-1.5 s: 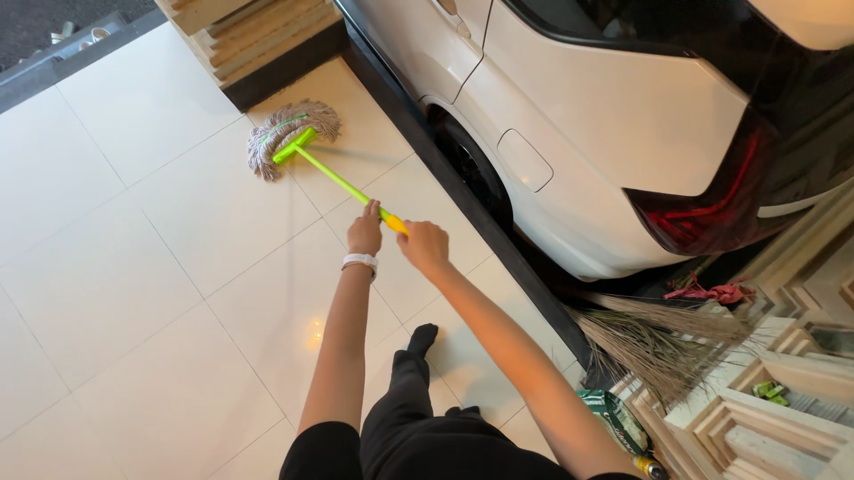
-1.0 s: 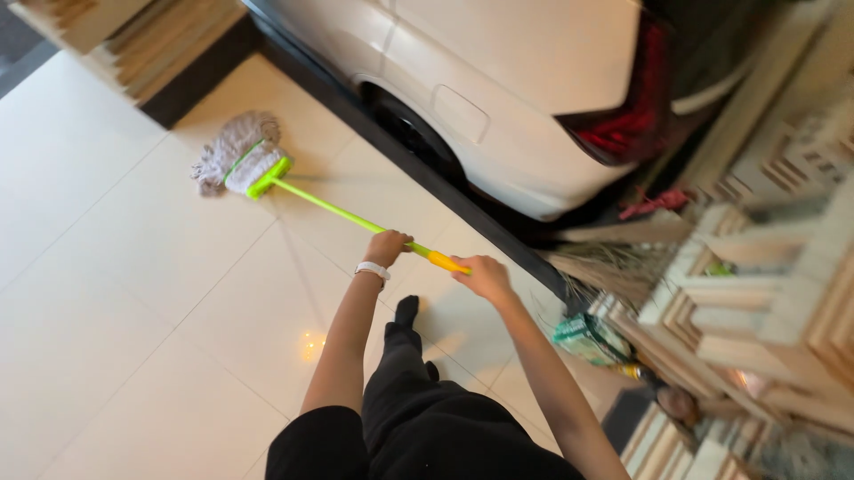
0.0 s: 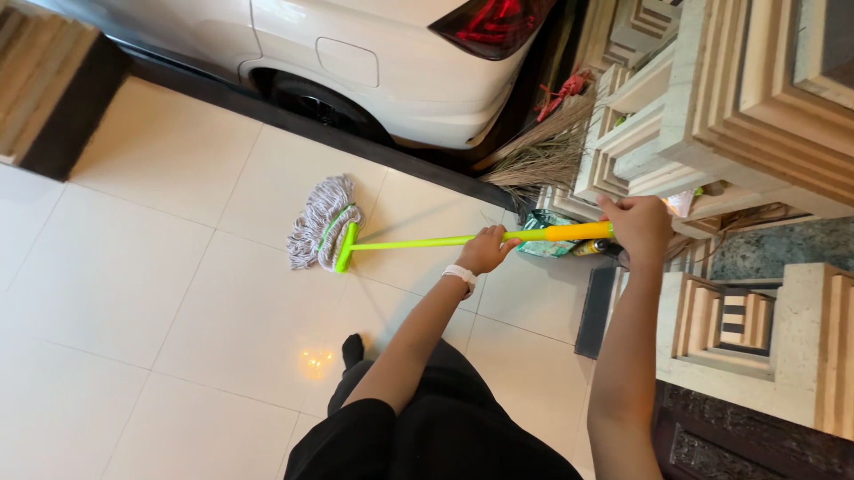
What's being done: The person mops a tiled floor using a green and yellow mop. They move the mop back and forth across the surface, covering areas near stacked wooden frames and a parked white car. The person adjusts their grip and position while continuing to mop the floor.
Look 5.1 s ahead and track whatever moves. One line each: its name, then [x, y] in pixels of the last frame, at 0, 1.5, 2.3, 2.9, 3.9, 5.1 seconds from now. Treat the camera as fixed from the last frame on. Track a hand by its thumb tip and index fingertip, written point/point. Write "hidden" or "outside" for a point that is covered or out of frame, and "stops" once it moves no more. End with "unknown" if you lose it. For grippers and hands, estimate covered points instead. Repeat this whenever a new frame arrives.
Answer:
green and yellow string mop: [414, 243] [352, 316] [278, 329] [270, 367] [395, 420] [351, 474]
left hand: [519, 238]/[503, 240] [461, 328]/[453, 322] [387, 315]/[377, 306] [362, 365]/[360, 348] [496, 403]/[482, 386] [444, 439]/[447, 417]
right hand: [595, 201]/[601, 216] [573, 316]/[570, 314] [454, 293]/[456, 305] [431, 363]/[432, 383] [619, 409]/[620, 441] [552, 471]/outside

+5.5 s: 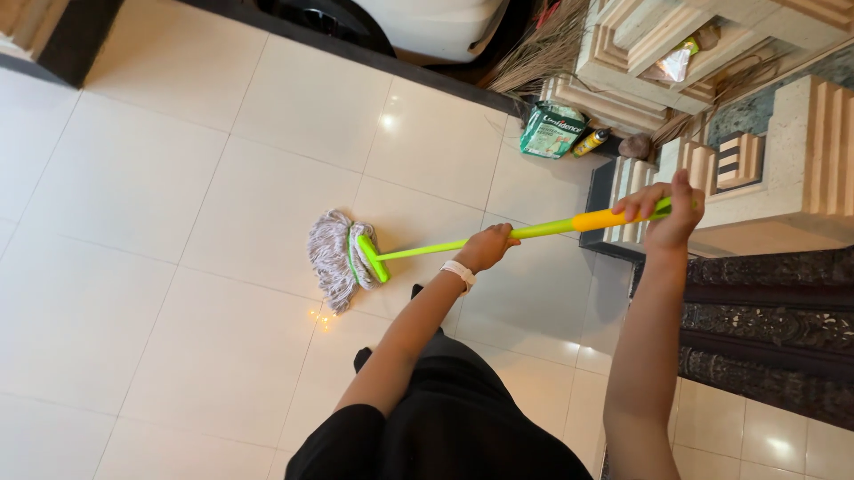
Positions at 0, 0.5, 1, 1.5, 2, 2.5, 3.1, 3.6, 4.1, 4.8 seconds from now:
green and yellow string mop: [427, 249] [310, 337] [193, 448] [308, 406] [407, 410] outside outside [411, 474] outside outside
left hand: [519, 241]/[507, 237] [394, 298]/[386, 293] [270, 401]/[263, 390] [390, 358]/[388, 344] [489, 371]/[483, 367] [374, 425]/[372, 417] [394, 421]/[390, 408] [505, 424]/[496, 416] [406, 469]/[400, 456] outside
right hand: [683, 168]/[647, 213] [473, 239]/[469, 267] [307, 397]/[310, 405] [484, 355]/[473, 395] [644, 411]/[630, 440] [465, 422]/[460, 447] [485, 438]/[489, 471] outside outside outside

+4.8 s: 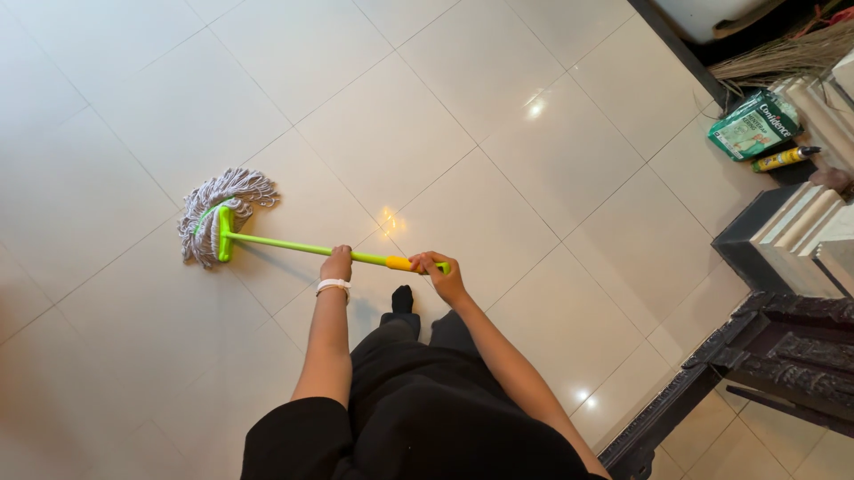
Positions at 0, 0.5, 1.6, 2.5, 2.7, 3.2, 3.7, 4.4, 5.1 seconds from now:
green and yellow string mop: [288, 245] [410, 265] [337, 335] [245, 377] [301, 396] [391, 445] [298, 429] [63, 454] outside
left hand: [350, 258]/[349, 249] [478, 283]/[477, 272] [422, 328]/[421, 322] [340, 368]/[336, 356] [390, 390]/[390, 378] [474, 458]/[476, 457] [393, 434]/[399, 432] [181, 418]/[179, 401] [285, 461]/[290, 443]
right hand: [418, 252]/[420, 273] [621, 288]/[594, 320] [540, 343]/[523, 367] [408, 414]/[395, 446] [487, 475]/outside outside outside outside outside

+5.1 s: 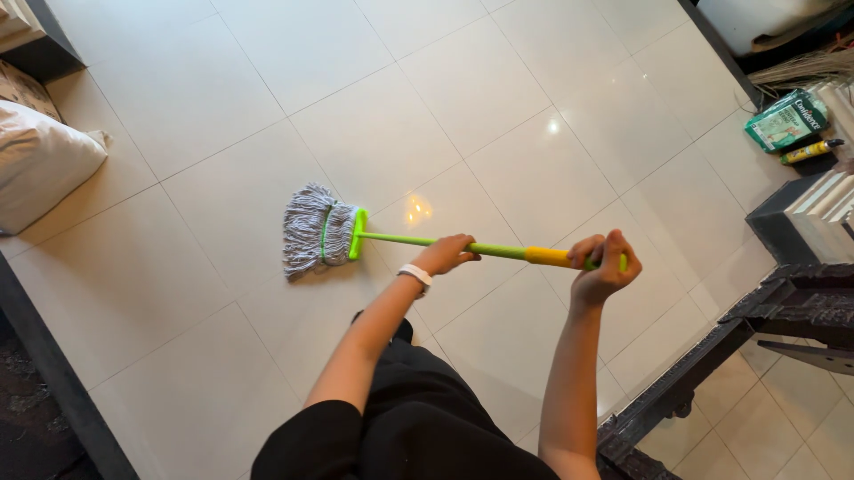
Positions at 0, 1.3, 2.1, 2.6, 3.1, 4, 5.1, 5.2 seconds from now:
green and yellow string mop: [406, 240] [108, 258] [234, 217] [225, 236] [114, 286] [320, 121] [257, 178] [255, 175]
left hand: [476, 258]/[475, 249] [216, 259]/[223, 253] [342, 218]/[342, 220] [330, 228]/[328, 223] [207, 267]/[207, 260] [385, 124]/[382, 115] [318, 181]/[317, 169] [315, 183]/[313, 176]
right hand: [622, 232]/[596, 264] [249, 229]/[255, 251] [424, 162]/[426, 207] [410, 149]/[414, 176] [233, 184]/[241, 205] outside/[465, 15] [380, 74]/[386, 102] [375, 72]/[386, 102]

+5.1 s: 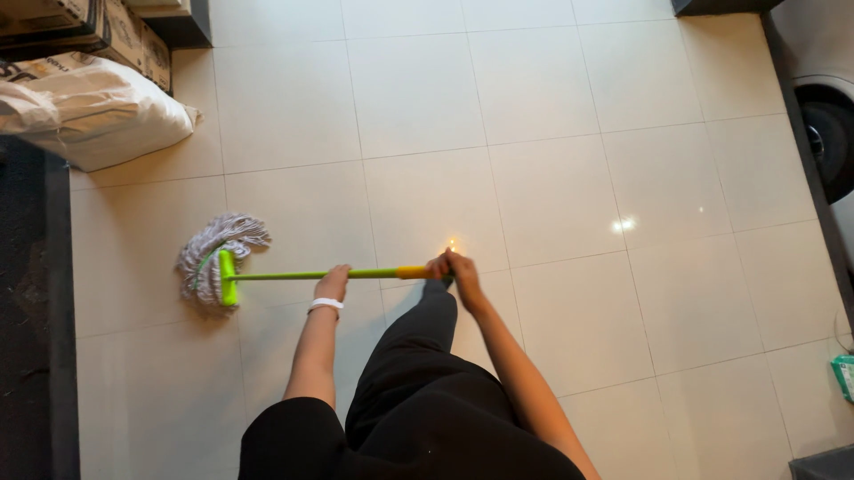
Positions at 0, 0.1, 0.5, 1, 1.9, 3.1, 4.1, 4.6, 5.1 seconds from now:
green and yellow string mop: [287, 276] [286, 272] [377, 240] [548, 197] [512, 190] [731, 227] [583, 216] [641, 200] [825, 227]
left hand: [351, 274]/[356, 260] [347, 274]/[349, 265] [442, 256]/[441, 249] [613, 236]/[618, 236] [571, 199]/[569, 200] [762, 260]/[764, 250] [593, 240]/[599, 232] [655, 226]/[661, 216] outside
right hand: [445, 243]/[439, 271] [441, 239]/[439, 272] [585, 215]/[576, 243] outside/[842, 231] [762, 165]/[728, 184] outside [752, 241]/[738, 261] [853, 214]/[839, 240] outside

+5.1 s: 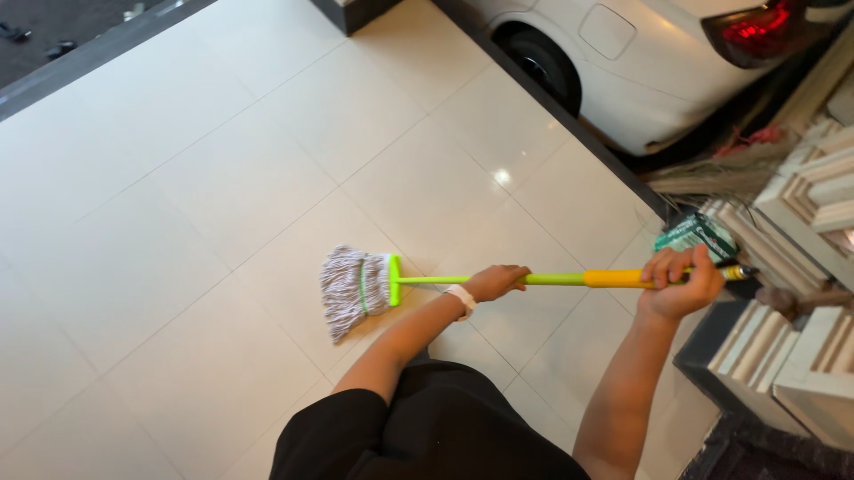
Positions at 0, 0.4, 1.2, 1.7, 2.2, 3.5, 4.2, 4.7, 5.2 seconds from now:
green and yellow string mop: [440, 280] [450, 274] [318, 282] [450, 233] [563, 224] [556, 202] [623, 186] [518, 169] [509, 145]
left hand: [527, 287]/[530, 278] [540, 291]/[541, 278] [374, 292]/[374, 280] [507, 246]/[509, 237] [633, 254]/[632, 245] [581, 231]/[589, 221] [673, 228]/[679, 220] [546, 202]/[558, 188] [537, 183]/[545, 170]
right hand: [698, 248]/[677, 279] [722, 253]/[695, 274] [457, 248]/[459, 271] [652, 190]/[646, 214] outside/[826, 245] [772, 188]/[757, 215] outside [697, 160]/[681, 176] [677, 127]/[668, 144]

